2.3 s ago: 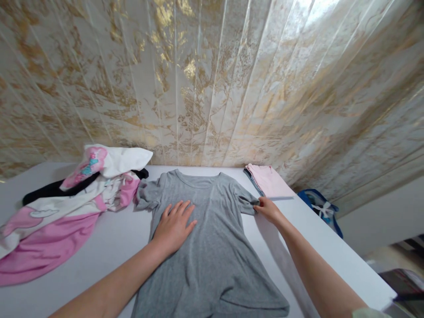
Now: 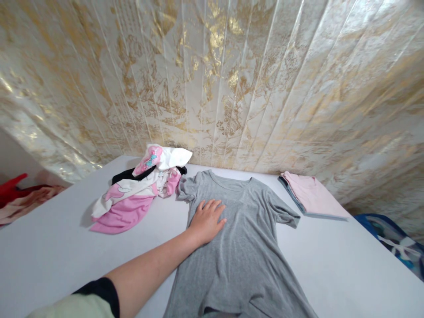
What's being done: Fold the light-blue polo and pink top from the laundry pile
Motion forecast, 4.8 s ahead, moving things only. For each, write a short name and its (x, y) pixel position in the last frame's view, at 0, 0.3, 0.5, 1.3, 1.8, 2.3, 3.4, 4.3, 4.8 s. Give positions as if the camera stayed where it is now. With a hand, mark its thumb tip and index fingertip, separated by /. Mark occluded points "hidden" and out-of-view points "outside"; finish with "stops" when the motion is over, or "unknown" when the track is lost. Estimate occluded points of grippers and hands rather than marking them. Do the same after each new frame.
gray short-sleeved T-shirt: (235, 237) (235, 237) (235, 237) (240, 242) (237, 246) (236, 250) (223, 226) (230, 239) (226, 229)
left hand: (224, 219)/(225, 207) (223, 217)/(226, 210) (227, 255)/(225, 254) (192, 301)/(191, 302) outside (218, 309)/(213, 317) (253, 297)/(264, 291) (219, 208)/(222, 206) (219, 215)/(217, 200)

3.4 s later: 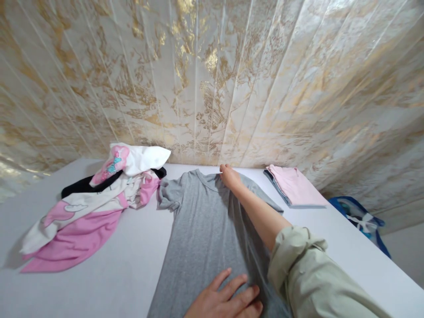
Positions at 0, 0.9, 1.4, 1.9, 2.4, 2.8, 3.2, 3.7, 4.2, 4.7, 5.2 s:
gray short-sleeved T-shirt: (211, 233) (218, 248) (214, 236) (210, 239) (211, 243) stops
left hand: (247, 317)/(259, 307) (205, 217)/(209, 212) (205, 222)/(203, 205) (206, 222)/(202, 206) (169, 191)/(170, 186) (155, 190)/(150, 186) (159, 197)/(157, 199) (151, 205)/(154, 199) (156, 192)/(157, 187) (148, 189)/(154, 186) (150, 185)/(155, 182)
right hand: (224, 172)/(222, 169) (237, 190)/(232, 184) (208, 175)/(204, 173) (197, 181)/(195, 174) (189, 198)/(190, 185) stops

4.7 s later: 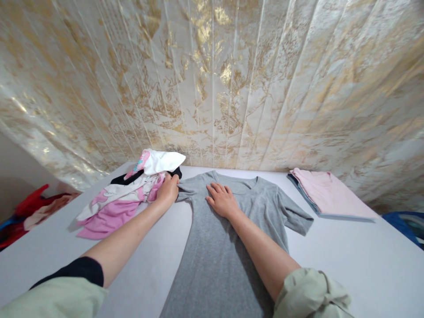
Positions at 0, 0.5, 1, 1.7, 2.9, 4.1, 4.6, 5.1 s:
gray short-sleeved T-shirt: (225, 240) (226, 241) (226, 239) (229, 238) (234, 237) stops
left hand: (175, 186)/(179, 184) (176, 183)/(180, 180) (200, 184)/(200, 181) (214, 189)/(214, 179) (230, 207)/(228, 194) (258, 222)/(255, 209) (257, 223)/(255, 209) (256, 219)/(254, 207)
right hand: (208, 198)/(208, 187) (208, 198)/(208, 186) (208, 197)/(207, 187) (213, 196)/(210, 187) (321, 229)/(315, 226) (248, 189)/(247, 182) (232, 186)/(233, 179) (265, 205)/(267, 195)

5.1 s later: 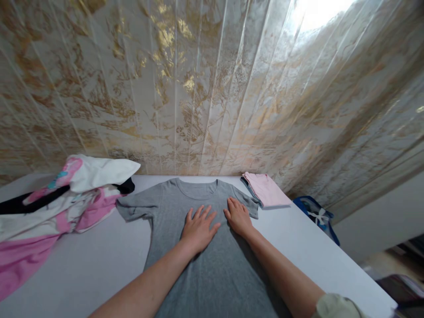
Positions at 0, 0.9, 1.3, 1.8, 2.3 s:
left hand: (219, 224)/(217, 213) (188, 237)/(190, 228) (215, 222)/(217, 213) unknown
right hand: (225, 208)/(226, 198) (245, 250)/(240, 247) outside/(267, 302) outside outside

